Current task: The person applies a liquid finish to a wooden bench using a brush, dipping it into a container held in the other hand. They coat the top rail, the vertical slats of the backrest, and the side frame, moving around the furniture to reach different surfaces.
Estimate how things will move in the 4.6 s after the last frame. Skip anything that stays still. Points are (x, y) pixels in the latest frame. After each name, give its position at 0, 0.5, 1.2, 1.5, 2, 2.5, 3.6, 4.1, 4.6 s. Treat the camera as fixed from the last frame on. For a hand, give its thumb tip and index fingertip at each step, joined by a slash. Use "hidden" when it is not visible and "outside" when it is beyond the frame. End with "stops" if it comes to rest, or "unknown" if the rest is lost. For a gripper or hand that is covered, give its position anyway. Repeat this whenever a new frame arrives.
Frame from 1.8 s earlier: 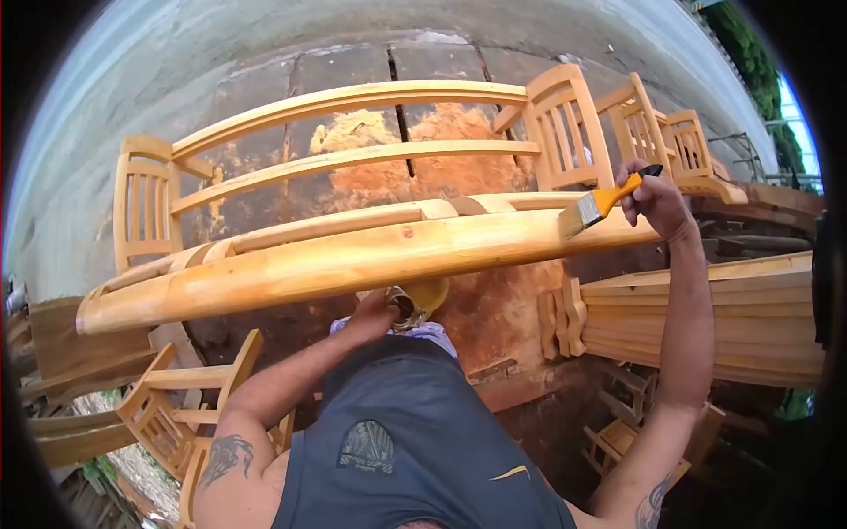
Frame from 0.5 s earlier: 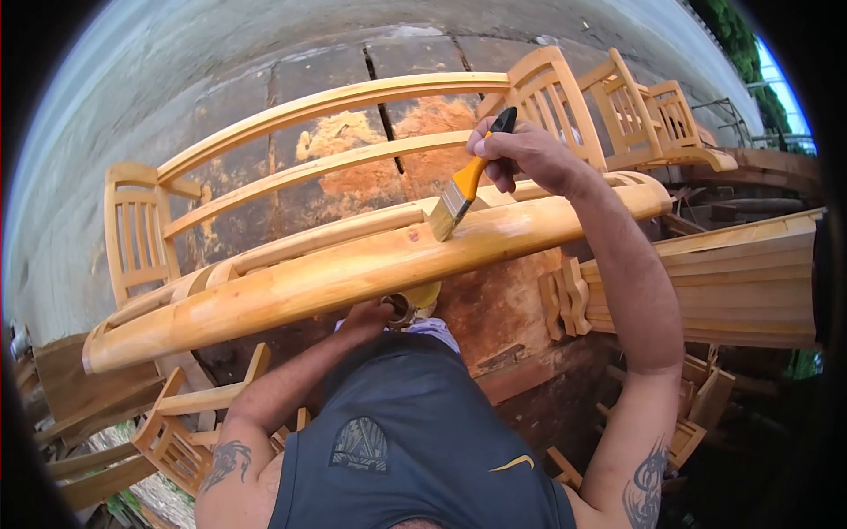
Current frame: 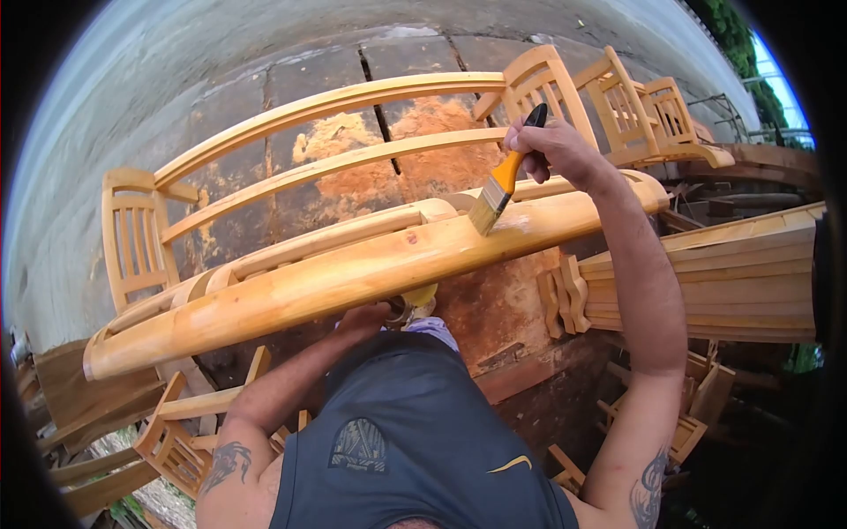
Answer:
paintbrush with yellow and black handle: (506, 172) (552, 153) (517, 215) (594, 189) (647, 187) (572, 201) (678, 205) (558, 148) (546, 167)
metal pot of yellow finish with handle: (414, 300) (415, 298) (415, 299) (415, 296) (423, 292) (444, 285) (457, 280) stops
left hand: (385, 309)/(386, 308) (388, 310)/(388, 313) (386, 309)/(391, 311) (387, 310)/(393, 309) (400, 307)/(410, 301) (423, 297)/(425, 289) (434, 292)/(436, 288) stops
right hand: (513, 140)/(512, 148) (563, 124)/(562, 133) (536, 194)/(530, 196) (615, 176)/(610, 176) (650, 173)/(650, 172) (585, 176)/(578, 181) (686, 197)/(686, 200) (570, 121)/(570, 141) (551, 139)/(556, 153)

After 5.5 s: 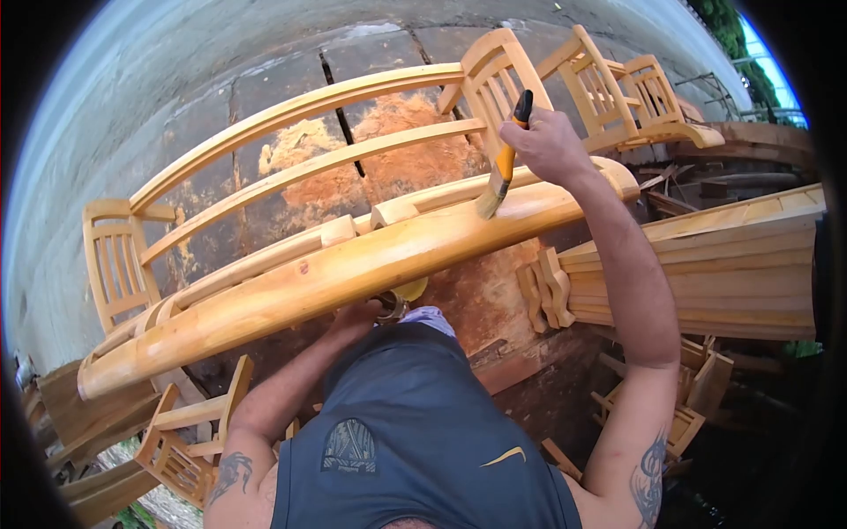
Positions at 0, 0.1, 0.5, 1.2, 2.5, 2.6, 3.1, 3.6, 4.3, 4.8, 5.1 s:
paintbrush with yellow and black handle: (506, 160) (535, 147) (486, 299) (486, 302) (626, 231) (624, 214) (492, 182) (471, 170) (535, 165) (584, 157) (496, 162)
metal pot of yellow finish with handle: (405, 292) (407, 293) (424, 294) (432, 297) (430, 289) (428, 288) (425, 289) (420, 290) (420, 289) stops
left hand: (377, 306)/(377, 303) (380, 306)/(381, 300) (394, 311)/(402, 299) (405, 316)/(411, 275) (399, 309)/(408, 297) (399, 309)/(407, 298) (398, 310)/(404, 290) (395, 312)/(401, 295) (392, 309)/(399, 297) stops
right hand: (505, 129)/(522, 139) (543, 109)/(551, 126) (499, 304)/(503, 295) (499, 307)/(502, 301) (668, 246)/(653, 232) (673, 218)/(653, 214) (509, 141)/(507, 155) (481, 127)/(484, 137) (539, 130)/(543, 138) (583, 127)/(590, 138) (506, 123)/(507, 132)

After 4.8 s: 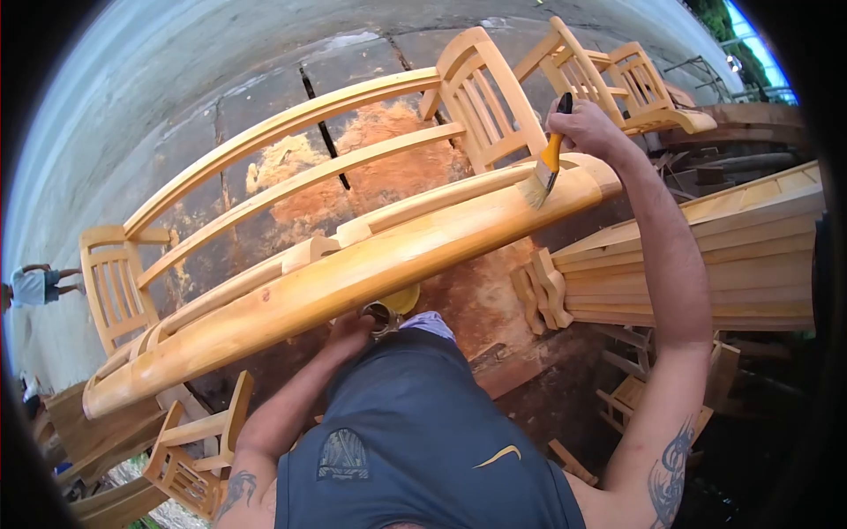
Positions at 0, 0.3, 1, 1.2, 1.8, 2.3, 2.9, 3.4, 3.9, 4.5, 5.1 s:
paintbrush with yellow and black handle: (551, 156) (428, 179) (482, 182) (591, 150) (555, 158) (602, 152) (593, 134) (607, 149) (626, 131) (627, 146) (620, 162)
left hand: (366, 324)/(373, 317) (371, 322)/(376, 316) (370, 317)/(373, 311) (373, 315)/(374, 305) (376, 311)/(375, 304) stops
right hand: (547, 123)/(557, 135) (433, 135)/(440, 144) (483, 145)/(493, 153) (587, 118)/(595, 128) (560, 127)/(563, 136) (607, 127)/(608, 132) (604, 109)/(602, 116) (612, 132)/(618, 129) (628, 107)/(631, 111) (649, 130)/(651, 143) (622, 127)/(628, 128)

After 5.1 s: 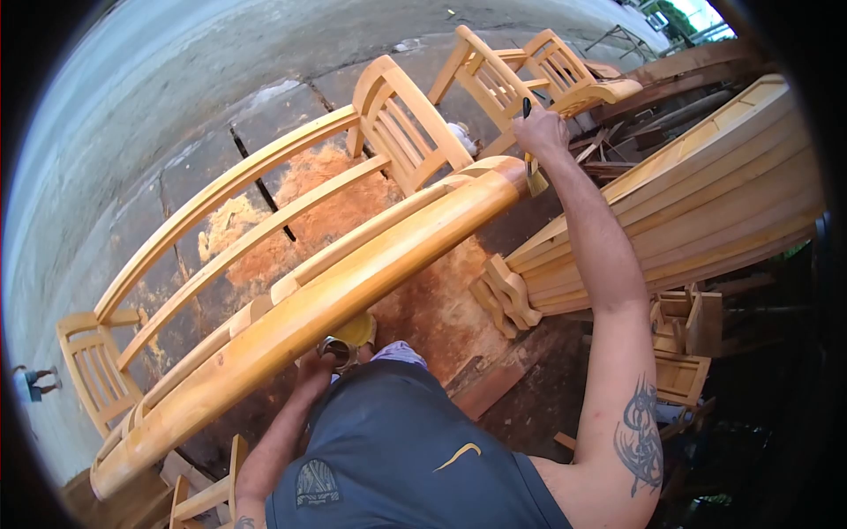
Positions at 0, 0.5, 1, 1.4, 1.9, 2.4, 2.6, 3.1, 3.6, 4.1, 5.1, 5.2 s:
paintbrush with yellow and black handle: (531, 155) (525, 128) (537, 153) (514, 142) (556, 176) (556, 177) (561, 168) (522, 185) (485, 187) (541, 184) (514, 199) (455, 229)
metal pot of yellow finish with handle: (349, 333) (350, 333) (350, 332) (353, 331) (353, 331) (345, 337) (344, 338) (348, 334) (347, 337) (346, 338) (328, 351) (326, 351)
left hand: (331, 357)/(331, 347) (334, 357)/(333, 343) (334, 355)/(334, 343) (338, 355)/(337, 338) (338, 356)/(336, 337) (328, 359)/(332, 351) (326, 361)/(331, 350) (328, 361)/(331, 342) (329, 365)/(326, 340) (326, 365)/(324, 337) (311, 375)/(313, 351) (308, 375)/(312, 355)
right hand: (523, 119)/(532, 118) (536, 105)/(548, 115) (530, 132)/(544, 133) (516, 115)/(530, 118) (570, 155)/(577, 162) (570, 157)/(577, 164) (565, 152)/(572, 155) (543, 164)/(541, 171) (470, 183)/(480, 180) (553, 165)/(557, 169) (501, 189)/(506, 188) (444, 217)/(452, 217)

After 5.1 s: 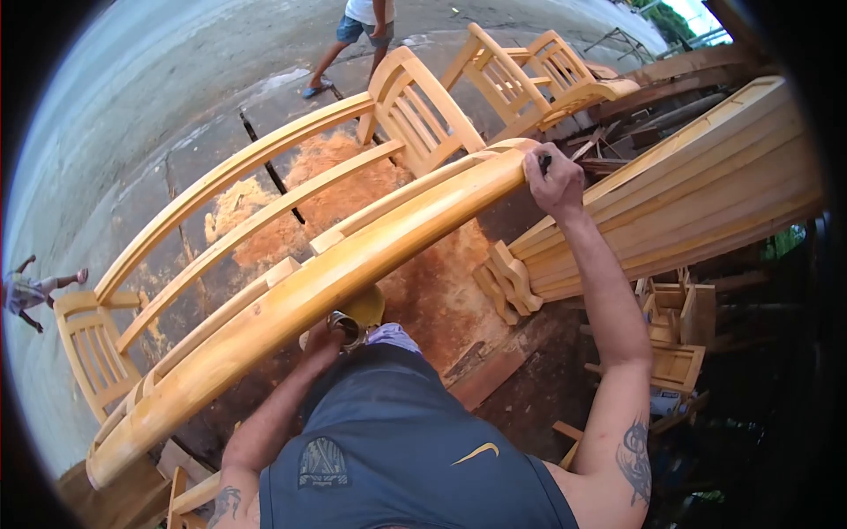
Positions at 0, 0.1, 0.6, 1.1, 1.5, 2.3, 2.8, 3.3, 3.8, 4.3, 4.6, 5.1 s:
paintbrush with yellow and black handle: (543, 164) (498, 183) (554, 164) (518, 169) (528, 173) (517, 169) (494, 159) (491, 138) (549, 142) (534, 205) (594, 174) (563, 189)
metal pot of yellow finish with handle: (359, 311) (356, 311) (354, 312) (353, 316) (355, 314) (354, 314) (359, 310) (361, 306) (373, 298) (382, 291) (381, 289) (387, 293)
left hand: (342, 335)/(342, 312) (338, 335)/(341, 317) (329, 339)/(333, 327) (330, 340)/(333, 321) (337, 342)/(336, 317) (335, 337)/(335, 320) (338, 331)/(341, 320) (342, 331)/(344, 317) (355, 322)/(353, 298) (366, 320)/(363, 289) stops
right hand: (532, 155)/(535, 155) (488, 173)/(495, 173) (564, 146)/(569, 147) (545, 160)/(541, 161) (527, 172)/(536, 169) (509, 165)/(513, 160) (502, 131)/(506, 144) (494, 112)/(503, 124) (562, 120)/(564, 127) (547, 210)/(547, 208) (611, 177)/(604, 178) (579, 198)/(576, 195)

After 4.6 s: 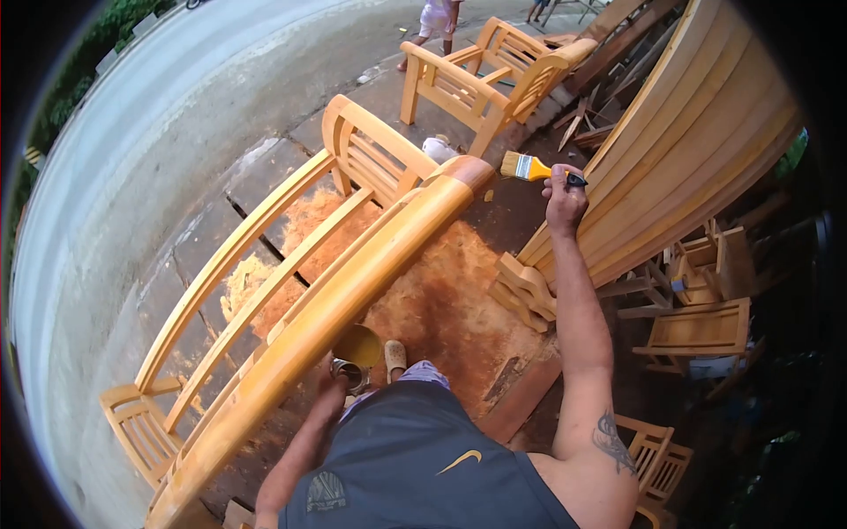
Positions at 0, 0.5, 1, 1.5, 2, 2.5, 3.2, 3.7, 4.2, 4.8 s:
paintbrush with yellow and black handle: (539, 169) (504, 203) (500, 257) (443, 309) (327, 393) (268, 503) (265, 487) (247, 503) (166, 511) (141, 484)
metal pot of yellow finish with handle: (355, 352) (357, 356) (330, 382) (300, 426) (283, 471) (278, 489) (286, 499) (272, 518) (256, 525) (254, 527)
left hand: (344, 383)/(340, 352) (345, 382)/(341, 355) (330, 409)/(316, 391) (310, 451)/(292, 434) (297, 492)/(277, 480) (297, 506)/(277, 499) (305, 514)/(285, 508) outside/(276, 524) outside outside
right hand: (558, 166)/(554, 169) (523, 207)/(521, 204) (497, 245)/(502, 244) (436, 307)/(439, 306) (329, 395)/(325, 389) (273, 501)/(264, 499) (262, 480)/(261, 476) (244, 498)/(241, 492) (155, 503)/(156, 498) (129, 475)/(134, 471)

